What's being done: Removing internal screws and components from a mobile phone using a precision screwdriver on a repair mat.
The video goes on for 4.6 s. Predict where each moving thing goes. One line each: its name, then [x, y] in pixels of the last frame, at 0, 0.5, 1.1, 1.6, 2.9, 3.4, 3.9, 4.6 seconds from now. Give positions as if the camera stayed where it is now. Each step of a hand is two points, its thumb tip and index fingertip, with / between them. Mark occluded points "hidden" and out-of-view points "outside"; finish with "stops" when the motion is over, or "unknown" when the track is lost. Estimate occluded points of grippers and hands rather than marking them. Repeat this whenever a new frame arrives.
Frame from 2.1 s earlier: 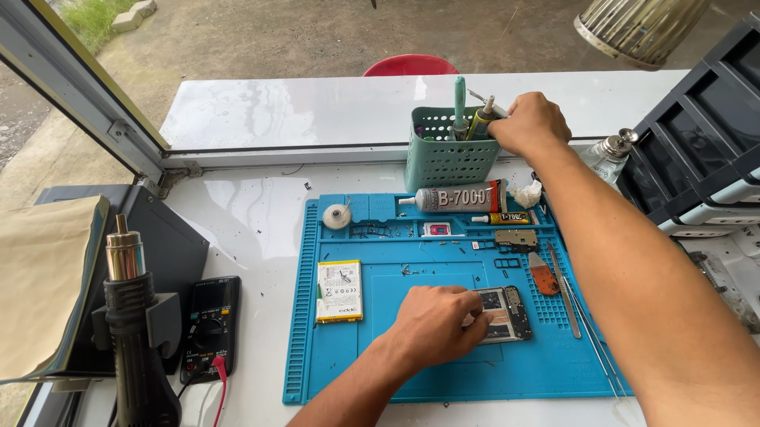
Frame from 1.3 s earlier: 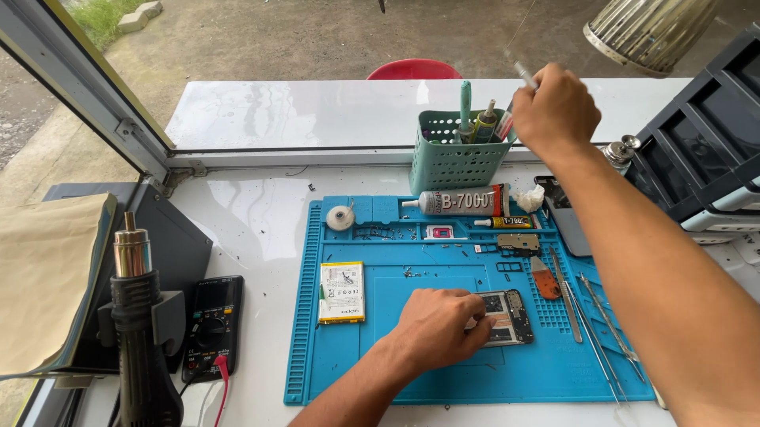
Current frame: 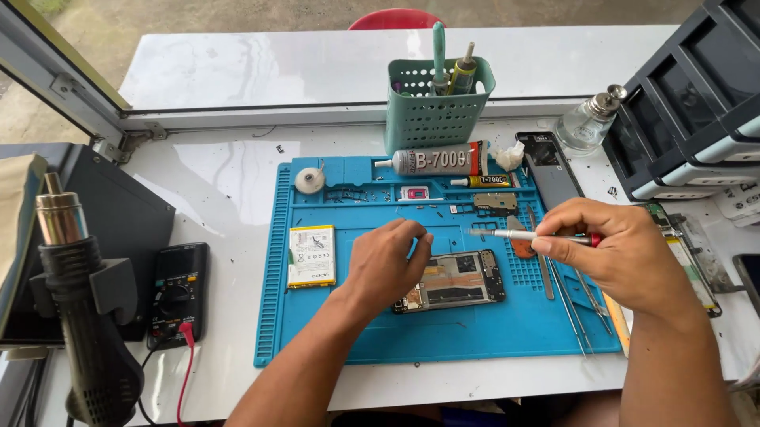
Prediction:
silver precision screwdriver with red cap: [534, 236] [536, 242] [541, 261] [535, 260] [495, 247] [506, 247] [501, 256] [511, 248]
left hand: [430, 236]/[423, 243] [468, 325]/[452, 249] [451, 325]/[450, 260] [450, 325]/[451, 260] [468, 315]/[450, 262] [467, 314]/[450, 261] [467, 313]/[451, 261] [493, 304]/[460, 270]
right hand: [539, 244]/[538, 240] [533, 238]/[531, 234] [546, 259]/[531, 255] [540, 259]/[524, 255] [492, 250]/[496, 246] [490, 247]/[493, 222] [498, 242]/[497, 230] [497, 242]/[499, 226]

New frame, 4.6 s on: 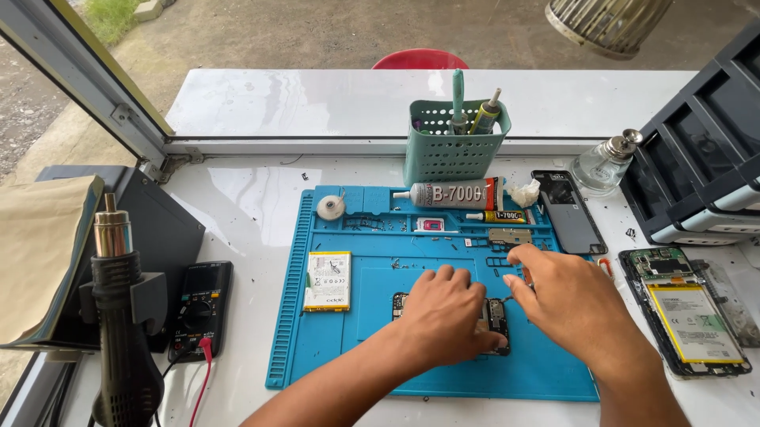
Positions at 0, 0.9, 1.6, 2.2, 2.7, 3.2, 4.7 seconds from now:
left hand: [506, 343]/[474, 305] [503, 337]/[489, 302] [501, 337]/[494, 304] [502, 338]/[496, 302] [502, 338]/[499, 303] stops
right hand: [512, 280]/[515, 264] [514, 295]/[506, 272] [516, 297]/[508, 272] [521, 275]/[529, 274] [517, 296]/[505, 274] [521, 283]/[525, 281] [521, 299]/[512, 278]

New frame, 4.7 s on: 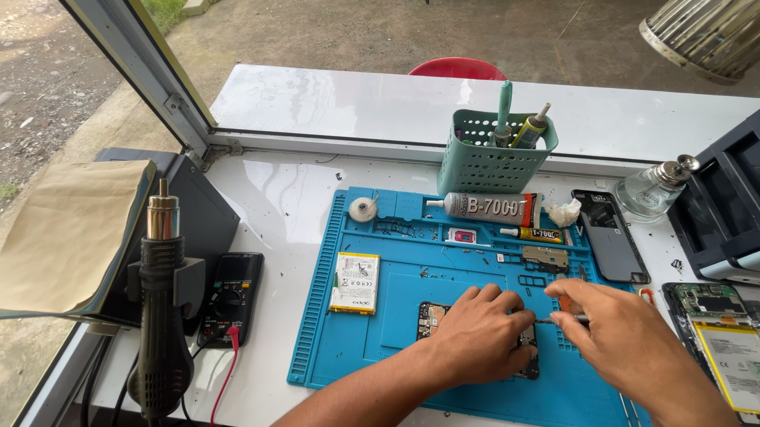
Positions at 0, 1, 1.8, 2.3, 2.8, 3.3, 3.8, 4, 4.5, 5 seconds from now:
left hand: [535, 351]/[533, 318] [537, 351]/[535, 319] [534, 350]/[533, 315] [532, 345]/[530, 304] [529, 335]/[529, 307] stops
right hand: [555, 320]/[547, 297] [555, 317]/[544, 294] [558, 317]/[558, 297] [565, 325]/[550, 289] [567, 321]/[566, 312] [571, 319]/[561, 302] [571, 320]/[561, 301] [570, 319]/[561, 299] [557, 301]/[570, 299] [555, 307]/[550, 299]

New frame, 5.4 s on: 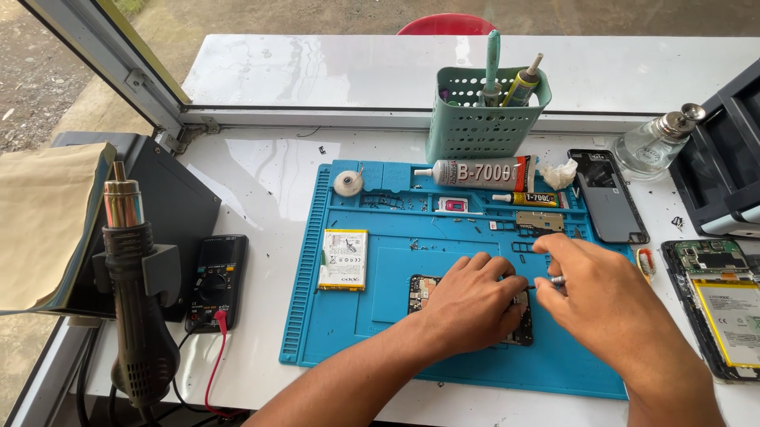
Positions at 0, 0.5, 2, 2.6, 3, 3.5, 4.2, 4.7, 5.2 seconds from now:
silver precision screwdriver with red cap: [553, 281] [544, 286] [556, 285] [567, 285] [580, 286] [566, 287] stops
left hand: [523, 305]/[524, 283] [524, 304]/[522, 283] [524, 307]/[524, 283] [526, 305]/[525, 285] [463, 248]/[484, 218] [510, 298]/[522, 282] [508, 302]/[523, 283] [512, 301]/[524, 283] [514, 306]/[525, 282]
right hand: [547, 282]/[536, 252] [545, 284]/[552, 272] [553, 268]/[567, 268] [556, 274]/[565, 275] [559, 282]/[565, 279] [558, 275]/[566, 270] [561, 275]/[562, 269] [555, 273]/[569, 272] [559, 289]/[559, 278]

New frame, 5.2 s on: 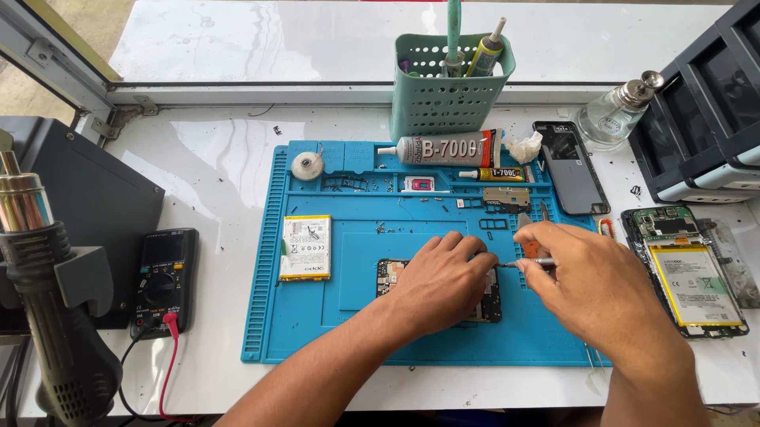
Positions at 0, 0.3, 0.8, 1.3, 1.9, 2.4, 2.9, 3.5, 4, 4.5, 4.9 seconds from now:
silver precision screwdriver with red cap: [534, 262] [535, 262] [537, 263] [537, 263] [539, 257] [537, 259] [538, 262] [534, 262] [521, 259] stops
left hand: [483, 284]/[494, 259] [487, 280]/[495, 259] [486, 279]/[494, 260] [485, 277]/[494, 260] [437, 226]/[441, 219] [432, 229]/[448, 219] [483, 278]/[473, 252] [484, 283]/[471, 259] stops
right hand: [526, 266]/[526, 254] [523, 270]/[525, 256] [527, 269]/[527, 255] [530, 266]/[522, 248] [530, 260]/[525, 240] [530, 262]/[522, 244] [528, 268]/[520, 249] [519, 266]/[513, 248] [508, 244]/[529, 243] [507, 247]/[506, 238] [508, 261]/[495, 241]

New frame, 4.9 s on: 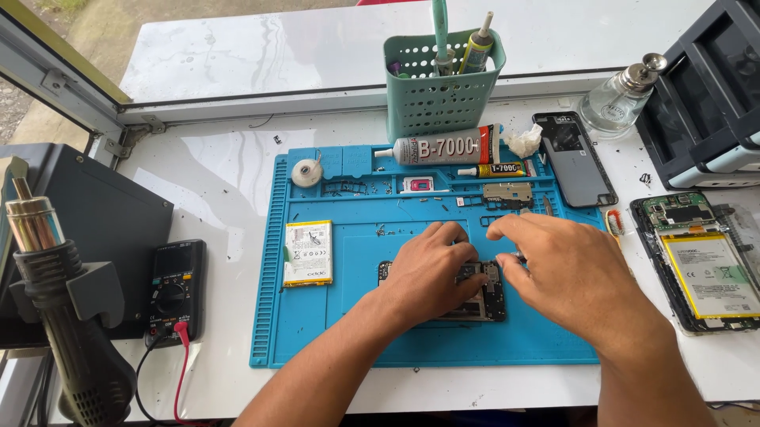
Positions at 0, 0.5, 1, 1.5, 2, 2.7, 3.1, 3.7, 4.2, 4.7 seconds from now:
right hand: [506, 258]/[493, 238] [504, 250]/[501, 239] [498, 249]/[522, 246] [492, 260]/[497, 227] [497, 258]/[490, 238] [496, 259]/[509, 240] [502, 269]/[511, 247] [507, 254]/[518, 249] [507, 260]/[498, 241] [516, 248]/[517, 237]

